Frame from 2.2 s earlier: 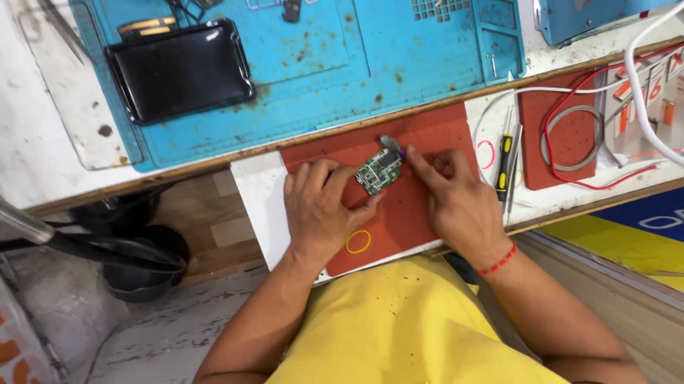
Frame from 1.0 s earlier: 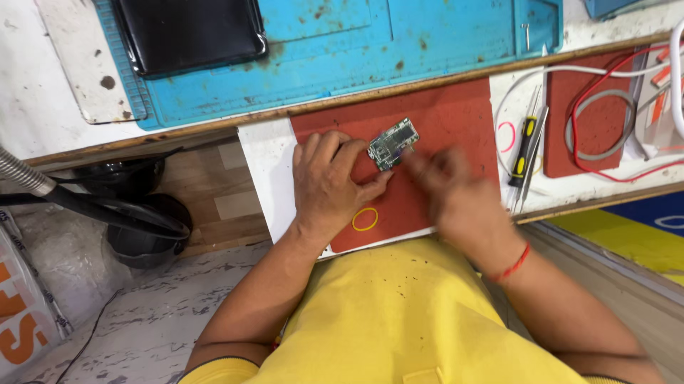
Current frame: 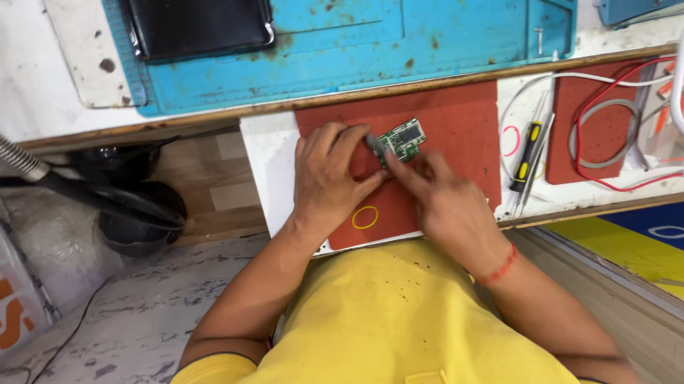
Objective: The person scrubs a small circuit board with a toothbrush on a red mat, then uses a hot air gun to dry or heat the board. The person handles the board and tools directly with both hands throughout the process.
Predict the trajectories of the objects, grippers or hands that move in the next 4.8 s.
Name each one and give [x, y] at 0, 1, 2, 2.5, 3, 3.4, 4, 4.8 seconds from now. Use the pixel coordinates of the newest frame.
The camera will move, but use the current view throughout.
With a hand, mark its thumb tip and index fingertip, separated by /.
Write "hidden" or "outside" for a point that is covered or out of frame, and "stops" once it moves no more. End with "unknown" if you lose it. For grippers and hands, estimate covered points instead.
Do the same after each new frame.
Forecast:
small green circuit board: [402, 141] [395, 139] [391, 144] [396, 140] [396, 141] [394, 144] [394, 139] [390, 149]
purple and teal toothbrush: [384, 153] [394, 163] [414, 142] [389, 162] [393, 162] [417, 132] [415, 132] [402, 154]
left hand: [383, 175]/[367, 128] [389, 174]/[370, 138] [386, 172]/[369, 138] [386, 171]/[369, 138] [385, 174]/[368, 141] [387, 177]/[368, 146] [384, 168]/[367, 133] [382, 178]/[368, 148]
right hand: [429, 197]/[393, 159] [438, 191]/[409, 152] [439, 184]/[415, 138] [434, 192]/[403, 151] [441, 185]/[409, 146] [441, 188]/[412, 149] [440, 176]/[416, 132] [427, 199]/[397, 162]

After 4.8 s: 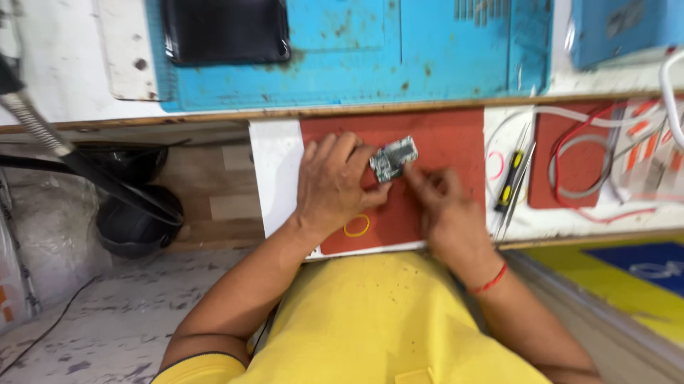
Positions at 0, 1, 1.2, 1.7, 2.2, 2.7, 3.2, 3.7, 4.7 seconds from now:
small green circuit board: [393, 159] [404, 49] [401, 45] [399, 47] [400, 61] [392, 122] [372, 166] [370, 186] [375, 182]
purple and teal toothbrush: [404, 165] [424, 61] [408, 77] [410, 78] [416, 79] [452, 160] [402, 205] [387, 182] [387, 187]
left hand: [384, 186]/[373, 156] [393, 84]/[371, 40] [392, 81]/[369, 40] [391, 84]/[371, 40] [390, 96]/[370, 56] [382, 156]/[363, 119] [373, 207]/[352, 176] [366, 214]/[354, 185] [369, 209]/[353, 176]
right hand: [425, 210]/[399, 172] [446, 102]/[435, 57] [442, 113]/[419, 70] [445, 109]/[420, 65] [449, 116]/[423, 72] [450, 189]/[454, 153] [416, 235]/[408, 210] [413, 223]/[394, 191] [419, 218]/[391, 190]

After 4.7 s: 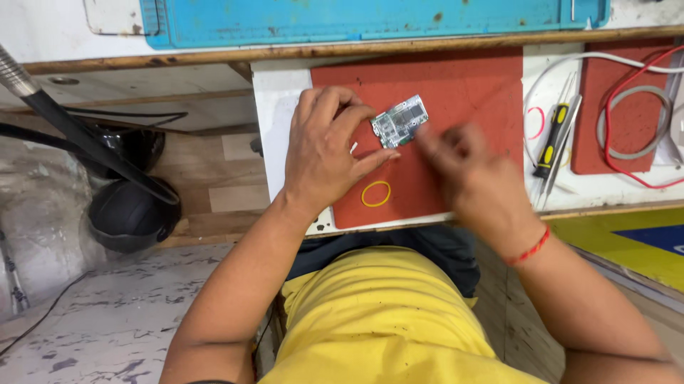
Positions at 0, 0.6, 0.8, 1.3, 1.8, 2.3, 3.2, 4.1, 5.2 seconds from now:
small green circuit board: [400, 122] [408, 113] [409, 107] [407, 112] [403, 118] [400, 109] [400, 111] [399, 114] [399, 121]
purple and teal toothbrush: [414, 131] [421, 122] [409, 125] [440, 104] [421, 107] [422, 105] [419, 112] [427, 106] [413, 138]
right hand: [452, 167]/[418, 134] [460, 155]/[429, 116] [458, 157]/[426, 120] [470, 150]/[438, 107] [457, 157]/[427, 111] [461, 156]/[425, 118] [459, 161]/[423, 124] [458, 160]/[427, 117] [455, 166]/[426, 124]

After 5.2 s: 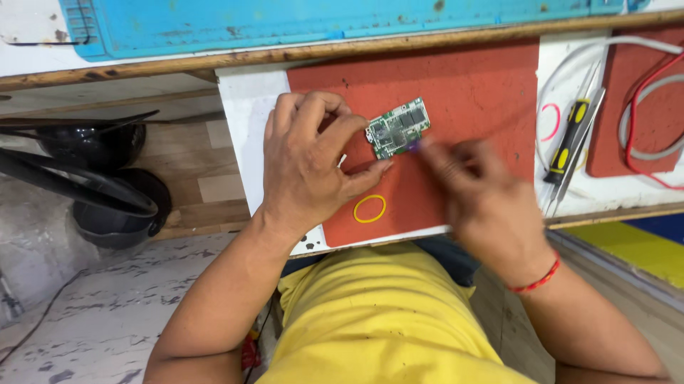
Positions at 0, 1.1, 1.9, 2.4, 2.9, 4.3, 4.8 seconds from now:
small green circuit board: [398, 128] [396, 123] [389, 139] [382, 125] [392, 129] [394, 113] [394, 131]
purple and teal toothbrush: [414, 144] [392, 156] [411, 126] [405, 105] [428, 112] [396, 144] [433, 137]
left hand: [381, 163]/[363, 125] [376, 159]/[357, 120] [379, 175]/[354, 133] [372, 160]/[348, 121] [384, 162]/[364, 121] [381, 151]/[361, 94] [386, 164]/[371, 121]
right hand: [460, 175]/[429, 130] [450, 184]/[414, 142] [454, 171]/[428, 127] [458, 151]/[423, 96] [458, 169]/[425, 124] [445, 173]/[410, 128] [442, 165]/[434, 127]

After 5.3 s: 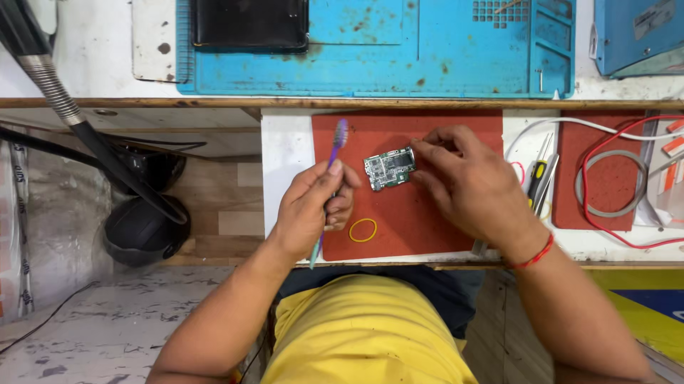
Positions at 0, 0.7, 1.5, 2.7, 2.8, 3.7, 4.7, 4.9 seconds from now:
small green circuit board: [390, 169] [379, 161] [432, 51] [417, 48] [421, 61] [431, 49] [419, 56] [420, 56]
purple and teal toothbrush: [329, 187] [341, 189] [362, 102] [414, 95] [412, 116] [397, 101] [390, 97] [384, 101]
left hand: [333, 171]/[350, 191] [325, 209]/[333, 182] [334, 148]/[353, 102] [391, 139]/[400, 96] [393, 154]/[403, 109] [369, 145]/[384, 96] [351, 143]/[371, 96] [342, 144]/[363, 95]
right hand: [418, 177]/[411, 143] [408, 168]/[379, 136] [438, 82]/[458, 37] [445, 73]/[453, 42] [449, 72]/[455, 42] [450, 73]/[461, 29] [432, 82]/[436, 37] [432, 86]/[436, 39]

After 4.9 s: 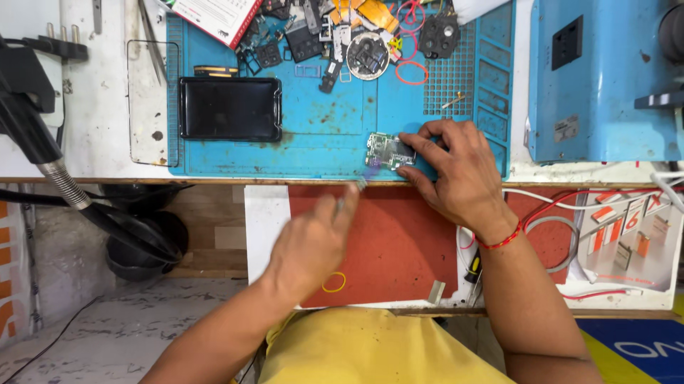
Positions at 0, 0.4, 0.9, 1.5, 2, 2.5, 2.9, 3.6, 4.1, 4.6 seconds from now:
small green circuit board: [391, 151] [391, 153] [387, 156] [388, 160] [388, 159] [387, 164] [380, 168] [381, 167] [379, 154] [380, 162]
purple and teal toothbrush: [362, 182] [349, 171] [358, 171] [370, 173] [363, 201] [379, 181] [473, 214] [405, 182] [412, 153] [383, 178]
left hand: [327, 218]/[344, 179] [326, 219]/[339, 183] [332, 229]/[346, 189] [350, 224]/[353, 191] [346, 243]/[354, 203] [365, 214]/[373, 179] [408, 229]/[405, 222] [382, 190]/[366, 147] [381, 182]/[365, 149] [380, 179]/[364, 148]
right hand: [402, 174]/[405, 139] [401, 176]/[403, 142] [409, 171]/[403, 144] [409, 177]/[402, 153] [414, 167]/[409, 142] [410, 172]/[406, 150] [457, 211]/[450, 193] [429, 222]/[417, 173] [426, 223]/[399, 176] [425, 215]/[402, 167]

